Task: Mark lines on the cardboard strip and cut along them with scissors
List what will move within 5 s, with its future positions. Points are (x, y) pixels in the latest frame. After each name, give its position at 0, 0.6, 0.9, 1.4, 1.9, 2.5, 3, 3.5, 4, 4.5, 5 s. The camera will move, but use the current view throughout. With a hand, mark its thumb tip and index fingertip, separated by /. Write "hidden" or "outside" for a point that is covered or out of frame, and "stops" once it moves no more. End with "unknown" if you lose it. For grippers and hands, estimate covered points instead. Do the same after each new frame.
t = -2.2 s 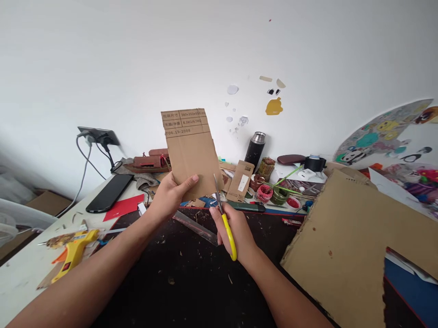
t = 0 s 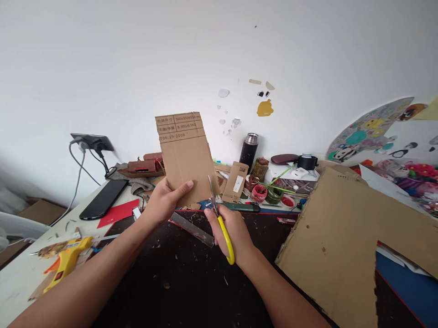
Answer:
right hand: (191, 208)/(196, 222) (194, 208)/(196, 221) (193, 208)/(195, 221) (190, 210)/(196, 219) (187, 213)/(194, 218) (188, 213)/(194, 218) (187, 212)/(195, 219) (191, 208)/(198, 223) (194, 208)/(198, 222) (193, 210)/(197, 222) (185, 215)/(193, 221)

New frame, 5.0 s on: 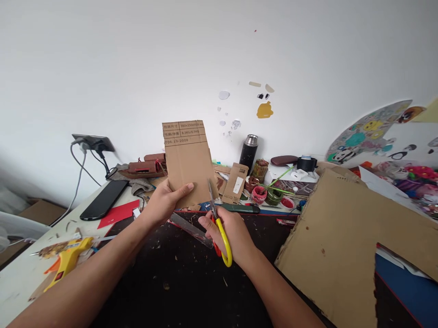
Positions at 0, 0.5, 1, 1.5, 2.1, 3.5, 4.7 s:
printed brown cardboard piece: (189, 162) (188, 161) (191, 165) (191, 166) (190, 165) (188, 161) (198, 172)
scissors with yellow and red handles: (217, 220) (215, 220) (216, 221) (219, 219) (219, 220) (216, 219) (231, 210)
left hand: (180, 183)/(178, 176) (181, 184)/(178, 177) (183, 185)/(181, 179) (184, 185)/(180, 180) (184, 184)/(181, 177) (181, 183)/(176, 175) (189, 188)/(181, 188)
right hand: (185, 216)/(192, 222) (183, 220)/(192, 222) (187, 217)/(194, 224) (191, 212)/(195, 221) (195, 211)/(197, 221) (191, 214)/(193, 222) (202, 199)/(205, 203)

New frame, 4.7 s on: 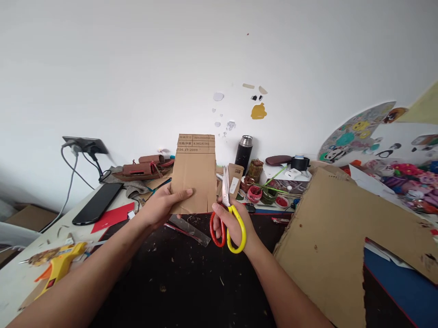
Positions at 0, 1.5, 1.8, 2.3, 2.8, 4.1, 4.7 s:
printed brown cardboard piece: (194, 173) (198, 179) (170, 152) (171, 155) (170, 156) (188, 165) (190, 169)
scissors with yellow and red handles: (227, 210) (228, 210) (227, 210) (208, 223) (206, 226) (215, 219) (217, 217)
left hand: (185, 189)/(178, 189) (186, 191)/(182, 191) (170, 174)/(165, 168) (167, 172)/(163, 170) (166, 172)/(162, 170) (183, 186)/(178, 187) (186, 188)/(180, 190)
right hand: (198, 200)/(202, 204) (196, 203)/(201, 206) (198, 201)/(198, 209) (178, 227)/(180, 223) (175, 236)/(177, 223) (186, 211)/(188, 219) (189, 207)/(192, 221)

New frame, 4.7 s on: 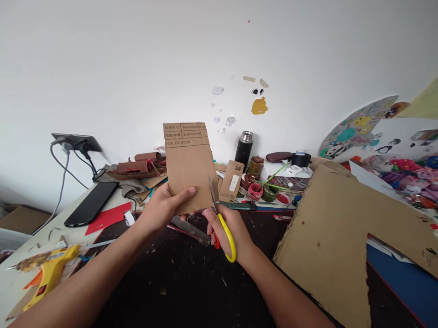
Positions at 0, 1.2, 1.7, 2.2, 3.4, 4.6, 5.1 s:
printed brown cardboard piece: (190, 167) (191, 166) (191, 166) (185, 159) (185, 162) stops

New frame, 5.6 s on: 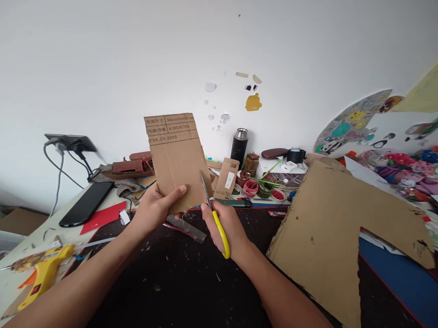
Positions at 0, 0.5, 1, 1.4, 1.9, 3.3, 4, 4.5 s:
printed brown cardboard piece: (178, 161) (173, 161) (171, 167) (173, 172) stops
left hand: (177, 185)/(168, 184) (163, 175)/(162, 173) (161, 175)/(162, 173) (163, 175)/(164, 174) stops
right hand: (187, 202)/(196, 219) (184, 206)/(192, 220) (176, 214)/(183, 222) (174, 216)/(182, 217) (178, 210)/(187, 221) (181, 209)/(191, 223) stops

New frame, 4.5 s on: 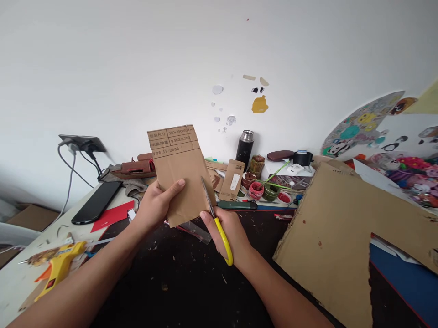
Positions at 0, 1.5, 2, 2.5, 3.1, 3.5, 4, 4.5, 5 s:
printed brown cardboard piece: (181, 174) (175, 169) (165, 164) (191, 184) (191, 190) (191, 192) (192, 189) (191, 188) (194, 194)
scissors with yellow and red handles: (215, 219) (211, 216) (221, 210) (227, 207) (225, 208) (225, 209) (226, 208) stops
left hand: (172, 179)/(170, 177) (169, 174)/(162, 173) (157, 166)/(152, 165) (179, 183)/(176, 185) (182, 187)/(180, 188) (182, 188)/(181, 188) (180, 186)/(179, 187) (180, 185)/(181, 187) (183, 189)/(184, 191)
right hand: (187, 210)/(196, 226) (182, 214)/(186, 219) (191, 203)/(196, 210) (198, 200)/(199, 205) (194, 205)/(202, 212) (195, 204)/(202, 211) (194, 203)/(200, 208) (191, 207)/(202, 213) (195, 205)/(198, 204)

